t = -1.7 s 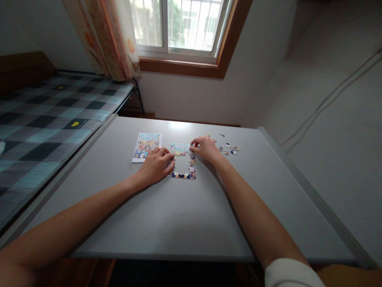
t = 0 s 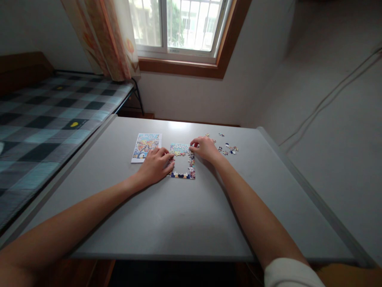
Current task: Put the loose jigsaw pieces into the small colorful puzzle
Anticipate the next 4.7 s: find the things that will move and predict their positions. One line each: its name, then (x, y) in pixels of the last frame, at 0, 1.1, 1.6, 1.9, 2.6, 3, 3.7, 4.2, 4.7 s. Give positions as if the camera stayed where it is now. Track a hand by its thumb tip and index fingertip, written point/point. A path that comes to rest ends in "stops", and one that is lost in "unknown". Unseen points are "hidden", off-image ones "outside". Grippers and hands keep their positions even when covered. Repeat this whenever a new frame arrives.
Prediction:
small multicolored jigsaw piece: (234, 148) (234, 148) (234, 148) (234, 148) (234, 148) (236, 148) (234, 148) (233, 147) (219, 144)
right hand: (190, 147)/(190, 147) (190, 148)/(189, 147) (190, 147)/(189, 147) (190, 147)/(189, 147) (231, 141)/(229, 139) (237, 150)/(240, 148) unknown

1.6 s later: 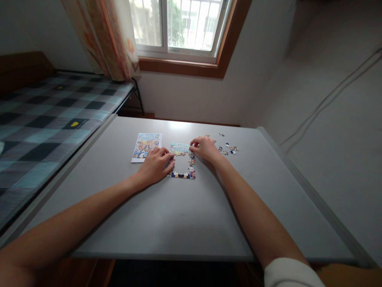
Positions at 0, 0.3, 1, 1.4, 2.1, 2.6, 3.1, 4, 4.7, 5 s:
small multicolored jigsaw piece: (234, 148) (234, 148) (234, 148) (236, 148) (234, 148) (233, 147) (219, 144) (214, 146) (208, 147) (211, 147)
right hand: (190, 147)/(190, 147) (190, 147)/(190, 147) (231, 141)/(229, 139) (237, 150)/(241, 148) unknown

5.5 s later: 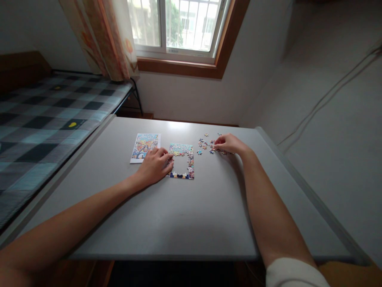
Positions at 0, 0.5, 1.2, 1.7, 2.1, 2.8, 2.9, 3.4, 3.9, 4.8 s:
small multicolored jigsaw piece: (213, 147) (213, 147) (212, 147) (197, 148) (192, 151) (192, 151) (192, 151) (212, 135) (219, 139) (224, 143)
right hand: (215, 147)/(215, 148) (213, 149)/(214, 149) (213, 149)/(214, 147) (200, 149)/(200, 148) (194, 153)/(194, 152) (194, 154)/(193, 153) (194, 153)/(193, 153) (213, 137)/(213, 136) (220, 142)/(220, 141) (221, 145)/(222, 144)

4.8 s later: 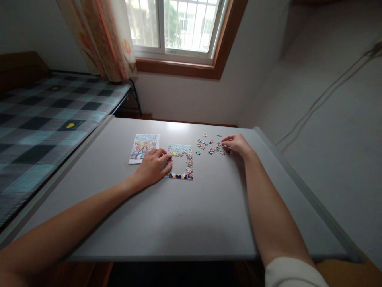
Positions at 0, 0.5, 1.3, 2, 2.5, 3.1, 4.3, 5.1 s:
small multicolored jigsaw piece: (222, 143) (232, 146) (231, 147) (227, 149) (226, 147) (190, 150) (198, 144) (210, 146)
right hand: (220, 145)/(221, 144) (232, 147)/(231, 146) (231, 149)/(231, 150) (225, 152)/(228, 151) (224, 150)/(227, 146) (191, 150)/(190, 151) (200, 144)/(198, 145) (211, 148)/(210, 147)

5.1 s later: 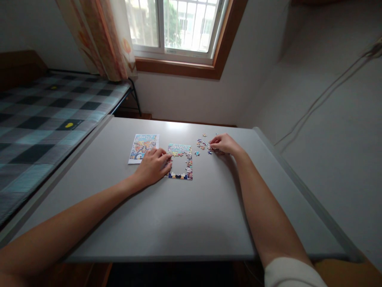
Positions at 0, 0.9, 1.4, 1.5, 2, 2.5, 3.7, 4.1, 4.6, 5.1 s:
small multicolored jigsaw piece: (209, 146) (201, 148) (218, 136) (217, 137) (220, 138) (216, 139) (209, 149) (209, 148) (210, 144) (210, 145)
right hand: (210, 148)/(209, 147) (200, 150)/(203, 147) (218, 137)/(217, 135) (217, 138)/(217, 136) (222, 139)/(220, 136) (218, 139)/(215, 137) (210, 150)/(210, 150) (209, 150)/(211, 149) (210, 146)/(211, 145) (210, 147)/(211, 145)

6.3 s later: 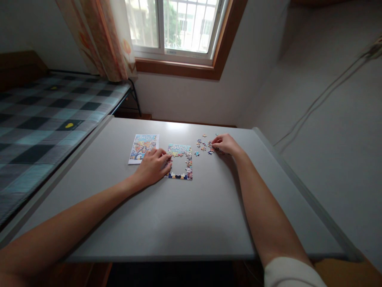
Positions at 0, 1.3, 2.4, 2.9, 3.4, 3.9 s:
right hand: (211, 148)/(211, 146) (201, 141)/(201, 139) (206, 141)/(206, 138) stops

